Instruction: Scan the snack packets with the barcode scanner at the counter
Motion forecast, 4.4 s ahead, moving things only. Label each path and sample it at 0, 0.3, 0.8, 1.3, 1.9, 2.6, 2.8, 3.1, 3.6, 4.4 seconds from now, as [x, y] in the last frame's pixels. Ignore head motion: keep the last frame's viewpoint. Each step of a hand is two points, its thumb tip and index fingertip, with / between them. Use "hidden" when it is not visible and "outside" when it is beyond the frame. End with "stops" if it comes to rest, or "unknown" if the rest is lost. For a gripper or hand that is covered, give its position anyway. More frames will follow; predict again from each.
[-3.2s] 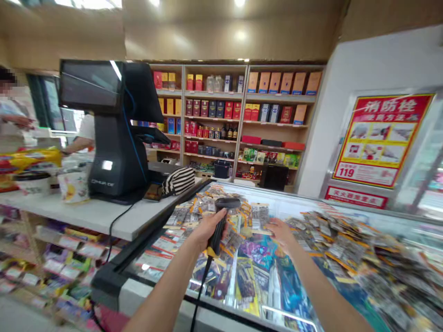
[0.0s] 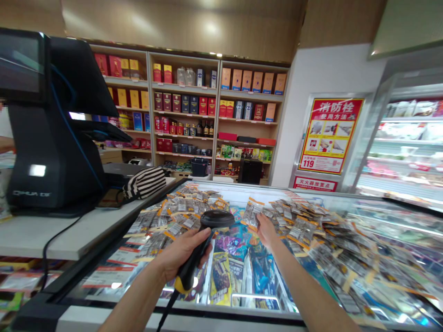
black and yellow barcode scanner: [204, 241] [200, 241] [192, 241] [182, 240] [200, 243] [182, 233] [172, 232] [156, 237] [137, 241] [174, 238]
clear snack packet with orange edges: [252, 213] [259, 243] [238, 241] [250, 215] [251, 214] [282, 208] [295, 205] hidden hidden hidden
left hand: [210, 229]/[209, 241] [207, 229]/[208, 242] [199, 227]/[200, 241] [190, 225]/[191, 239] [207, 229]/[207, 243] [190, 219]/[192, 230] [180, 218]/[182, 229] [164, 223]/[167, 233] [147, 225]/[150, 235] [183, 222]/[183, 235]
right hand: [257, 215]/[253, 213] [250, 227]/[254, 236] [245, 238]/[239, 231] [255, 223]/[255, 217] [253, 222]/[254, 218] unknown

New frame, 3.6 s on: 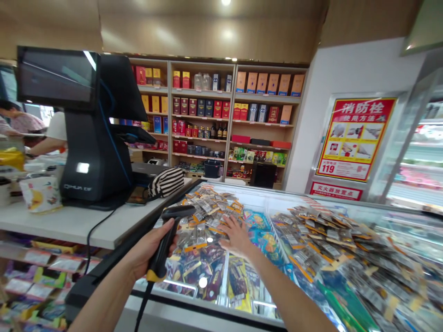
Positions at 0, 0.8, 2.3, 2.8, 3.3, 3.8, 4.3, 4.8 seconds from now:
black and yellow barcode scanner: [167, 236] [200, 237] [232, 237] [207, 233] [200, 235] [189, 239] [212, 238] [222, 240]
clear snack packet with orange edges: hidden [255, 225] [277, 219] [300, 215] hidden hidden hidden hidden
clear snack packet with orange edges: hidden hidden hidden hidden hidden [244, 217] [270, 214] [272, 213]
left hand: [176, 222]/[178, 231] [208, 221]/[208, 234] [238, 223]/[241, 235] [216, 219]/[215, 231] [208, 220]/[210, 231] [198, 224]/[200, 234] [219, 223]/[221, 236] [230, 226]/[231, 241]
right hand: [219, 245]/[216, 228] [255, 233]/[257, 230] [279, 223]/[280, 216] [303, 219]/[302, 214] [275, 216]/[274, 214] [244, 217]/[248, 213] [273, 218]/[275, 216] [272, 217]/[275, 215]

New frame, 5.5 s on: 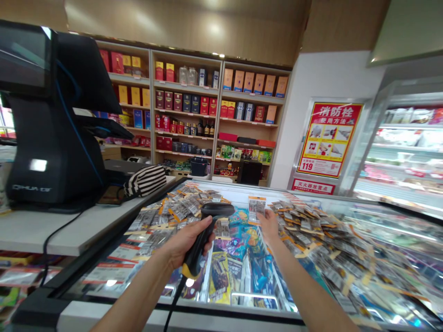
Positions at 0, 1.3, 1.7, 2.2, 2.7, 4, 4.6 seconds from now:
black and yellow barcode scanner: [205, 233] [243, 228] [262, 224] [256, 236] [255, 238] [301, 217] [281, 223]
clear snack packet with orange edges: hidden hidden [222, 227] [214, 213] [211, 206] [251, 213] [251, 213]
clear snack packet with orange edges: hidden hidden hidden hidden hidden [226, 201] [237, 197]
left hand: [212, 218]/[214, 230] [239, 214]/[246, 225] [221, 233]/[217, 229] [212, 213]/[212, 212] [209, 211]/[207, 206] [231, 206]/[225, 204] [232, 200]/[240, 201]
right hand: [258, 213]/[261, 211] [252, 217]/[244, 218] [262, 210]/[255, 212] [254, 219]/[246, 229] [251, 223]/[247, 237] [298, 206]/[294, 210] [281, 211]/[273, 216]

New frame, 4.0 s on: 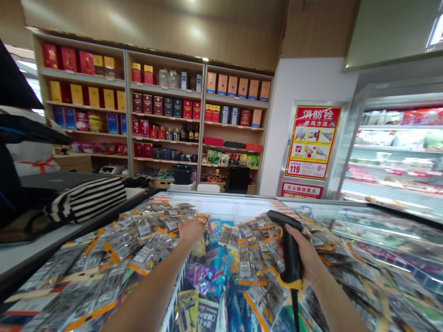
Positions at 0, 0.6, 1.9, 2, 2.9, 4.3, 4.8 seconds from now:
black and yellow barcode scanner: [289, 243] [262, 259] [286, 247] [282, 248] [232, 284] [279, 237] [267, 248]
clear snack packet with orange edges: [199, 221] [206, 218] [227, 238] [226, 242] hidden hidden hidden
clear snack packet with orange edges: hidden hidden hidden hidden [176, 240] [241, 243] hidden
left hand: [205, 227]/[198, 224] [199, 223]/[212, 223] [228, 244]/[224, 234] [208, 239]/[205, 232] [170, 254]/[174, 245] [239, 251]/[238, 239] [187, 256]/[188, 241]
right hand: [284, 228]/[279, 232] [261, 239]/[251, 247] [284, 231]/[276, 236] [281, 232]/[274, 239] [229, 254]/[217, 272] [275, 224]/[273, 230] [264, 231]/[261, 238]

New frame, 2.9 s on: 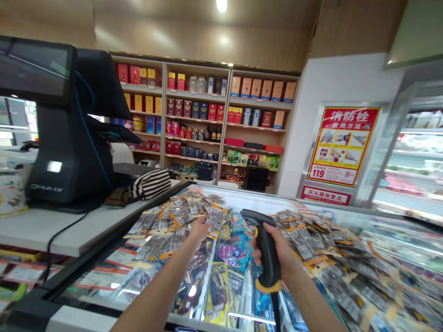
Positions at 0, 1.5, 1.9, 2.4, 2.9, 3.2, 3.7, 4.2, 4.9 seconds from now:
black and yellow barcode scanner: [266, 244] [300, 224] [290, 230] [267, 239] [269, 241] [269, 242] [282, 235] [319, 227] [289, 233]
clear snack packet with orange edges: [216, 218] [266, 228] hidden hidden hidden hidden hidden hidden hidden
clear snack packet with orange edges: hidden hidden hidden [219, 229] [226, 223] [227, 221] [232, 219] [256, 226] [243, 227]
left hand: [213, 226]/[215, 221] [264, 233]/[262, 225] [223, 231]/[222, 221] [223, 233]/[213, 229] [220, 231]/[221, 222] [221, 230]/[222, 220] [229, 228]/[229, 218] [257, 225]/[254, 225] [219, 223]/[219, 215]
right hand: [263, 226]/[255, 236] [298, 214]/[296, 219] [288, 218]/[285, 223] [264, 223]/[261, 232] [267, 224]/[261, 235] [267, 224]/[260, 234] [282, 219]/[274, 226] [316, 215]/[313, 219] [286, 221]/[279, 226]

